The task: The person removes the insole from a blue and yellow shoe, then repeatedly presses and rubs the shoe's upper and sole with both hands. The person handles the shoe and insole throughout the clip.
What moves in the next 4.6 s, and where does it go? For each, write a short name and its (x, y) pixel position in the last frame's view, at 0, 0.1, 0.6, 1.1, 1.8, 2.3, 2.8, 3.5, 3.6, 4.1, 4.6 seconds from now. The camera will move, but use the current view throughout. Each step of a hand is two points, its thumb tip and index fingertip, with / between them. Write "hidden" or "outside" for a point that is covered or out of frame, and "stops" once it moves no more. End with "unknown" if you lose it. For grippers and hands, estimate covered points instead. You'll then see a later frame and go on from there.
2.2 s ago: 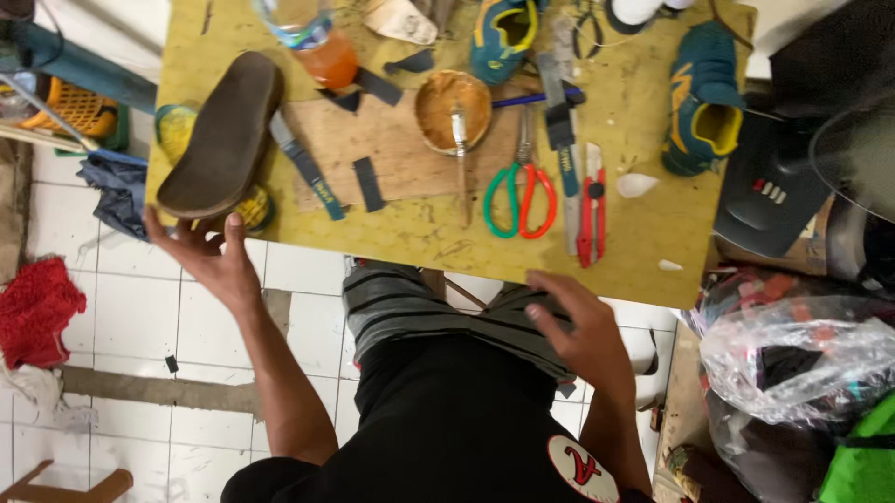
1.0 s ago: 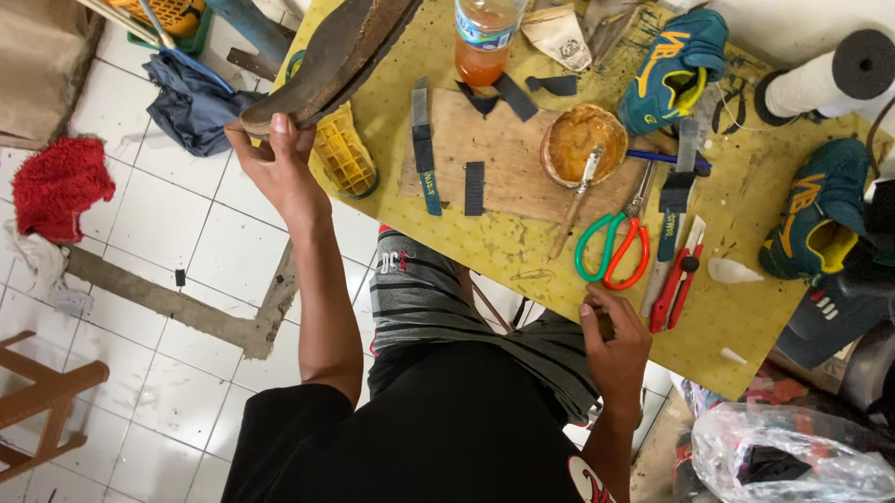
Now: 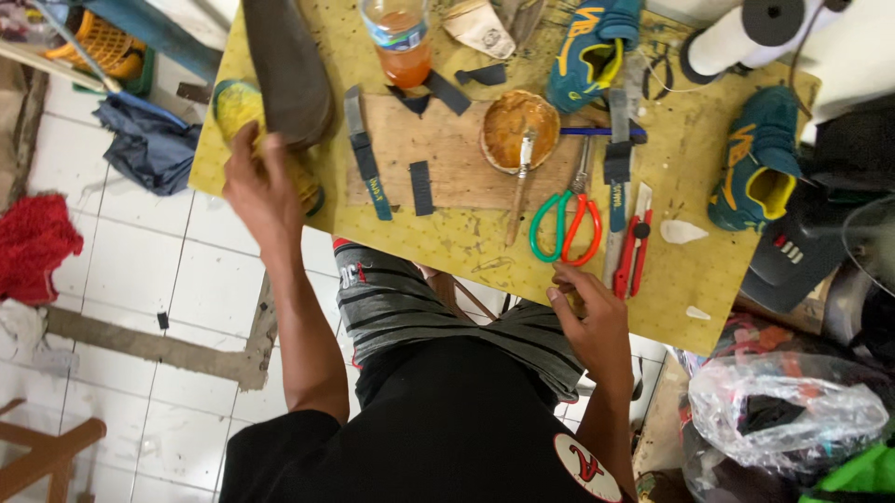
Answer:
yellow and teal shoe sole: (252, 126) (252, 126) (243, 165) (250, 164) (364, 240) (463, 266) (473, 273) (468, 268) (467, 267) (474, 267) (471, 275)
teal and yellow NB shoe: (592, 47) (592, 47) (595, 44) (652, 85) (553, 195) (550, 259) (550, 258) (551, 258) (548, 259) (562, 247) (567, 243)
left hand: (272, 146)/(258, 131) (255, 161)/(243, 139) (254, 175)/(193, 153) (228, 189)/(156, 168) (350, 257)/(318, 229) (434, 270)/(432, 229) (435, 270)/(483, 247) (437, 276)/(449, 227) (434, 278)/(449, 229) (425, 263)/(486, 233) (421, 268)/(483, 235)
right hand: (553, 298)/(553, 274) (564, 289)/(566, 264) (578, 100)/(594, 71) (653, 189)/(671, 178) (506, 323)/(545, 297) (518, 342)/(553, 348) (522, 342)/(558, 346) (521, 342)/(557, 348) (520, 344)/(554, 348) (528, 337)/(562, 320) (537, 335)/(570, 323)

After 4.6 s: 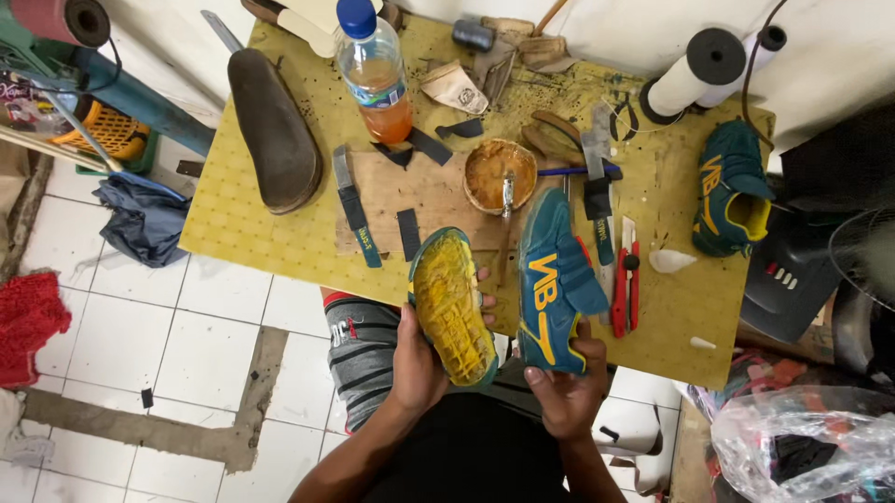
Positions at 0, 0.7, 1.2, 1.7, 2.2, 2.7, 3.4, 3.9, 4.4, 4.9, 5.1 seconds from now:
yellow and teal shoe sole: (452, 307) (451, 312) (482, 378) (492, 385) (496, 403) (589, 386) (565, 300) (556, 277) (580, 279) (581, 270) (584, 282)
teal and yellow NB shoe: (555, 282) (552, 271) (503, 256) (470, 268) (475, 282) (405, 261) (414, 267) (405, 261) (444, 258) (453, 255) (472, 280)
left hand: (405, 309)/(467, 274) (402, 314)/(466, 274) (465, 372)/(489, 340) (478, 375)/(489, 305) (477, 408)/(498, 335) (400, 376)/(412, 308) (429, 372)/(374, 290) (404, 359)/(362, 299) (443, 366)/(433, 328) (452, 361)/(460, 335) (462, 371)/(476, 369)
right hand: (532, 376)/(564, 360) (524, 362)/(559, 351) (523, 365)/(519, 340) (539, 393)/(535, 366) (479, 432)/(464, 403) (584, 436)/(544, 376) (631, 322)/(526, 297) (563, 338)/(582, 252) (607, 307)/(567, 256) (587, 351)/(579, 264) (558, 367)/(557, 276)

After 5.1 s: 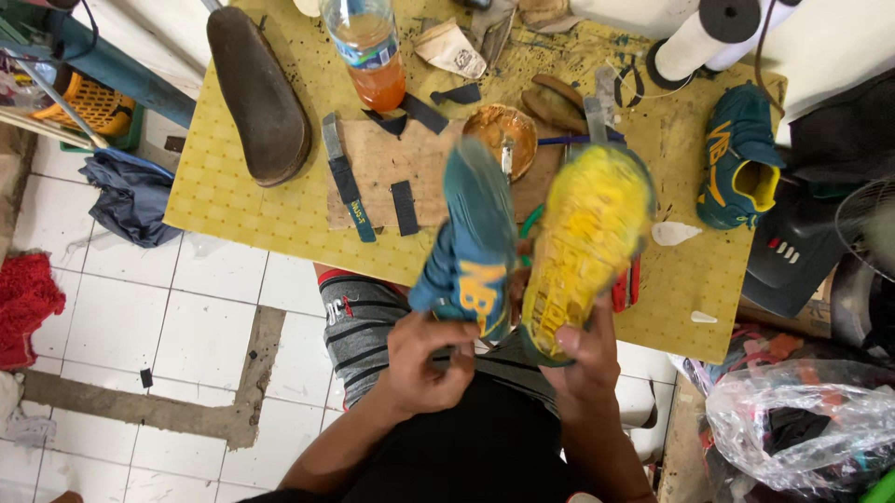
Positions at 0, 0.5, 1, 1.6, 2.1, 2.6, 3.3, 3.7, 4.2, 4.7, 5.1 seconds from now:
yellow and teal shoe sole: (586, 251) (632, 267) (560, 302) (569, 359) (548, 358) (542, 357) (559, 357) (582, 357) (546, 359) (530, 347) (525, 346)
teal and yellow NB shoe: (470, 251) (495, 299) (473, 326) (488, 347) (492, 356) (490, 359) (499, 362) (493, 365) (489, 373) (479, 354) (477, 356)
left hand: (459, 345)/(473, 342) (480, 364)/(483, 364) (492, 416)/(488, 265) (498, 407)/(504, 305) (506, 414)/(512, 311) (509, 419)/(512, 313) (510, 425)/(517, 317) (500, 423)/(510, 321) (500, 435)/(503, 321) (506, 419)/(488, 297) (505, 423)/(489, 299)
right hand: (558, 339)/(558, 247) (529, 352)/(552, 238) (485, 374)/(514, 274) (532, 351)/(600, 365) (576, 355)/(548, 309) (570, 351)/(541, 308) (590, 349)/(549, 310) (657, 430)/(607, 306) (551, 431)/(577, 375) (535, 417)/(550, 340) (530, 415)/(544, 340)

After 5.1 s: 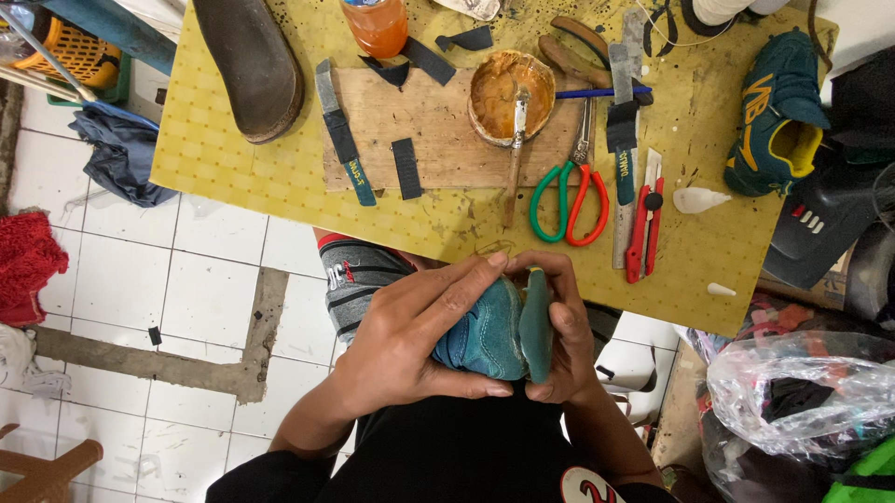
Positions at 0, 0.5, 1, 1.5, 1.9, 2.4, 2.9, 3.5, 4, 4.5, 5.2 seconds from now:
yellow and teal shoe sole: (536, 326) (537, 328) (539, 330) (538, 330) (542, 329) (540, 336) (538, 339) (558, 362) (545, 376) stops
teal and yellow NB shoe: (482, 334) (484, 340) (488, 343) (489, 340) (488, 336) (489, 343) (487, 349) (493, 371) (485, 360) stops
left hand: (510, 403)/(497, 273) (513, 412)/(502, 278) (516, 412)/(502, 279) (519, 408)/(507, 278) (516, 403)/(504, 277) (516, 411)/(508, 284) (515, 417)/(506, 290) (505, 439)/(504, 325) (488, 381)/(524, 360) (503, 400)/(524, 354) (506, 424)/(520, 351)
right hand: (538, 398)/(558, 321) (540, 399)/(556, 328) (542, 398)/(559, 331) (543, 403)/(560, 335) (550, 398)/(563, 328) (546, 405)/(563, 338) (542, 408)/(560, 343) (604, 344)/(535, 306) (569, 398)/(529, 316) (564, 404)/(533, 319) (566, 411)/(534, 321)

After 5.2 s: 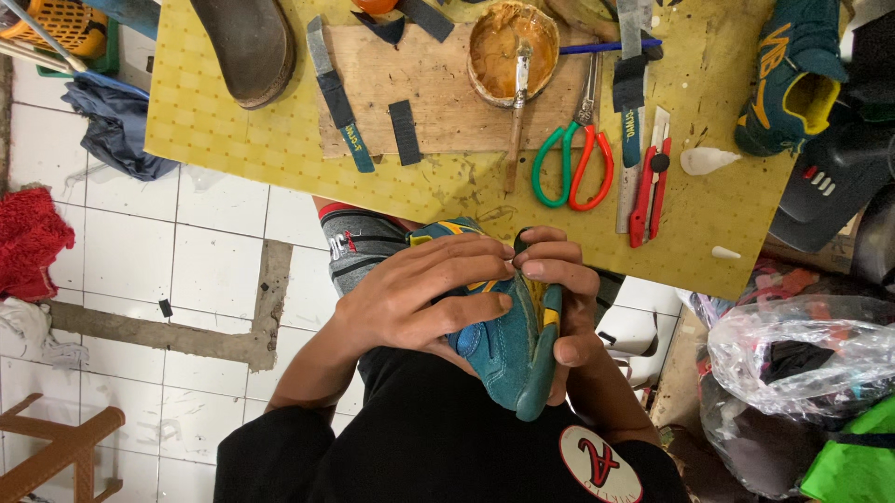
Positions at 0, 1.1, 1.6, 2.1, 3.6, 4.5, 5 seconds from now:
yellow and teal shoe sole: (541, 337) (552, 319) (553, 304) (537, 278) (527, 254) stops
teal and yellow NB shoe: (485, 324) (499, 327) (502, 315) (487, 283) (486, 262) stops
left hand: (505, 382)/(519, 310) (519, 389)/(518, 292) (521, 394)/(515, 275) (524, 351)/(498, 239) (500, 308)/(483, 221) (499, 295)/(474, 192) (494, 277)/(480, 185)
right hand: (565, 369)/(534, 283) (576, 370)/(540, 265) (575, 333)/(555, 284) (536, 366)/(560, 266) (539, 323)/(534, 209) (508, 317)/(529, 188) (527, 313)/(535, 188)

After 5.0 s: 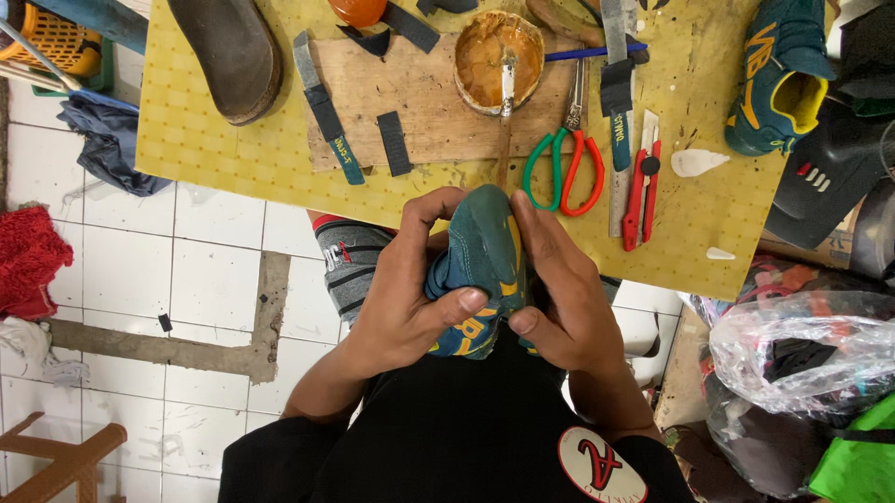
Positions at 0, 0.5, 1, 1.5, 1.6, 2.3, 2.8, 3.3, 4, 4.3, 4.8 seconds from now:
yellow and teal shoe sole: (510, 263) (513, 262) (515, 262) (517, 263) (518, 264) (508, 261) (531, 239) (522, 236) (514, 231) stops
teal and yellow NB shoe: (467, 270) (471, 269) (477, 268) (481, 270) (481, 270) (462, 261) (482, 241) (473, 238) (462, 233) stops
left hand: (479, 290)/(464, 197) (478, 287)/(471, 202) (484, 283)/(474, 201) (491, 287)/(474, 196) (494, 285)/(474, 194) (453, 257)/(451, 174) (427, 295)/(410, 186) (502, 351)/(483, 315) (500, 360)/(486, 332) (496, 340)/(465, 324) (502, 342)/(498, 319)
right hand: (514, 326)/(519, 198) (521, 321)/(523, 195) (523, 318)/(525, 196) (517, 319)/(524, 196) (517, 320)/(525, 201) (496, 333)/(519, 234) (531, 296)/(559, 207) (520, 291)/(538, 217) (529, 297)/(524, 220) (507, 318)/(526, 230) (510, 317)/(529, 233)

